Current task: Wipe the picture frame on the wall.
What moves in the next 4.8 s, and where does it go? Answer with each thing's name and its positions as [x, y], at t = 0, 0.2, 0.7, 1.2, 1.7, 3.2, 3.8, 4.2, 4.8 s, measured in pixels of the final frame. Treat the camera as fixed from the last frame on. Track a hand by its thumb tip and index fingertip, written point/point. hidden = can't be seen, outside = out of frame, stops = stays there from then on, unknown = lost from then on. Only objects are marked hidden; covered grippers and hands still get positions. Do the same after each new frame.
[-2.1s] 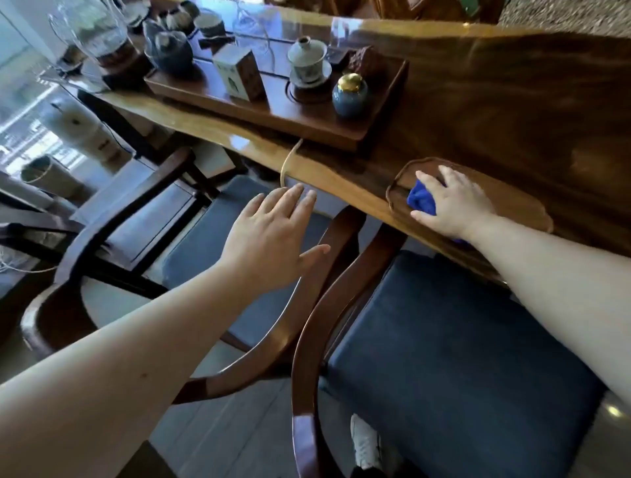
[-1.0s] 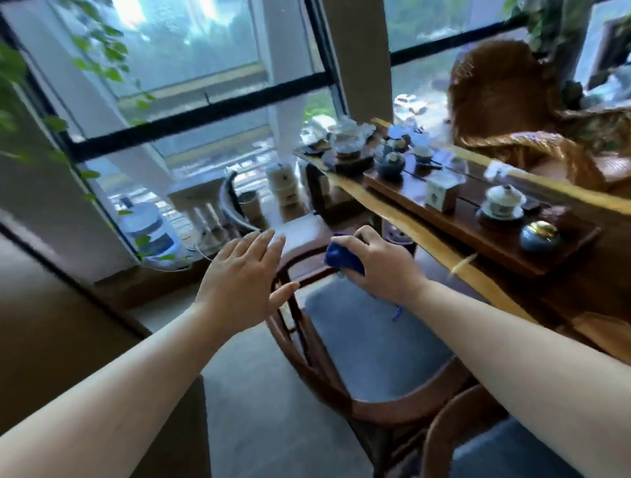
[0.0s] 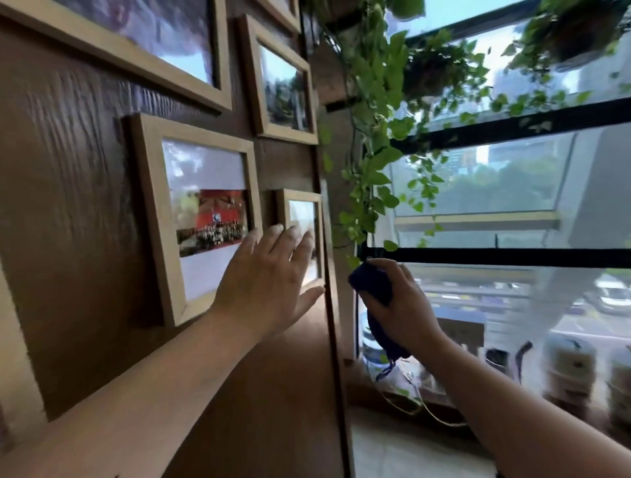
blue cloth: [376, 294] [347, 268] [316, 225] [318, 227] [310, 236] [325, 273] [313, 254] [293, 193] [188, 151]
left hand: [319, 289]/[299, 239] [309, 260]/[290, 216] [301, 225]/[290, 179] [297, 229]/[288, 177] [296, 229]/[288, 178] [296, 231]/[287, 180] [302, 220]/[289, 173] [253, 174]/[226, 116] [168, 196]/[137, 123]
right hand: [360, 292]/[368, 262] [333, 264]/[340, 243] [306, 221]/[310, 206] [312, 224]/[314, 210] [303, 238]/[302, 222] [322, 281]/[318, 269] [308, 260]/[301, 245] [282, 196]/[280, 174] [181, 172]/[171, 136]

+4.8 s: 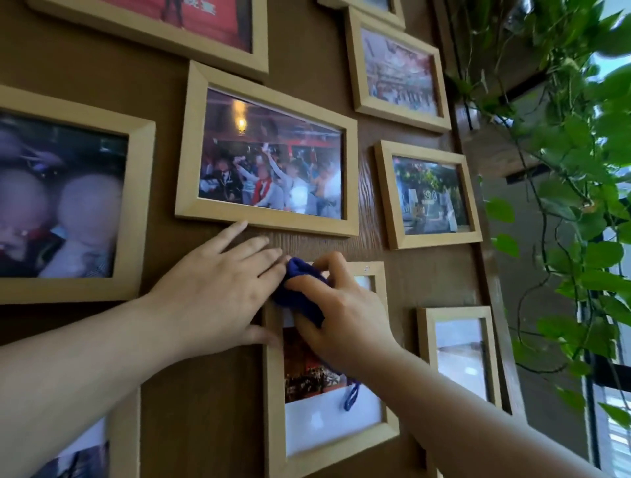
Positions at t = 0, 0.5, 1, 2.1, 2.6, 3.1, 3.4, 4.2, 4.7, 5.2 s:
blue cloth: [302, 292] [373, 300] [335, 334] [340, 412] [361, 427] [356, 347] [294, 187] [307, 148] [224, 146] [317, 184]
left hand: [277, 340]/[268, 265] [287, 331]/[294, 246] [288, 330]/[293, 246] [288, 330]/[292, 246] [288, 328]/[292, 247] [276, 284]/[265, 239] [238, 210]/[213, 153] [227, 203]/[198, 112] [226, 201]/[197, 115] [230, 206]/[194, 114]
right hand: [293, 313]/[287, 280] [366, 310]/[367, 288] [327, 341]/[325, 315] [334, 437]/[327, 409] [353, 447]/[345, 426] [343, 365]/[338, 336] [277, 193]/[278, 159] [303, 143]/[302, 115] [222, 171]/[216, 135] [314, 194]/[302, 174]

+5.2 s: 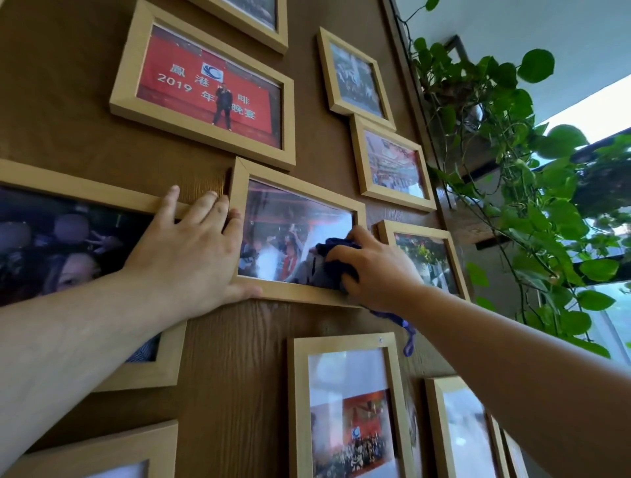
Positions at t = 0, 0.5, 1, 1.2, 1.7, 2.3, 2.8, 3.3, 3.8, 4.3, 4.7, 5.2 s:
blue cloth: [338, 261] [291, 266] [358, 272] [348, 262] [290, 241] [123, 233] outside [130, 278] outside [60, 305] outside [82, 343]
left hand: [271, 285]/[240, 201] [279, 285]/[239, 203] [271, 284]/[239, 202] [271, 285]/[242, 201] [218, 302]/[193, 197] outside outside outside outside outside outside outside
right hand: [336, 270]/[324, 251] [294, 277]/[273, 262] [356, 286]/[346, 268] [350, 273]/[339, 258] [287, 258]/[278, 234] [120, 256]/[105, 215] outside [117, 267]/[129, 237] outside [35, 318]/[64, 283] outside [58, 355]/[65, 331]

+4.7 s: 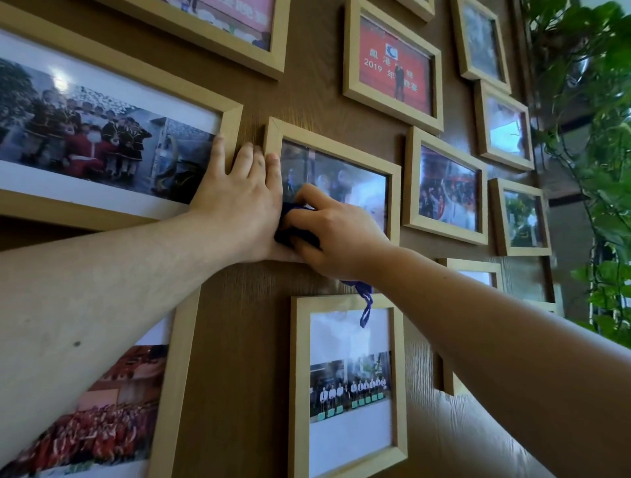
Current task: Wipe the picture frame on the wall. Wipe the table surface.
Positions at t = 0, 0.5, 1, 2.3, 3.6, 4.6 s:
blue cloth: [297, 228] [372, 243] [403, 229] outside hidden hidden
left hand: [311, 250]/[274, 147] [311, 250]/[272, 144] [346, 254]/[314, 157] outside unknown
right hand: [290, 238]/[282, 226] [365, 248]/[355, 237] [397, 237]/[387, 222] outside unknown

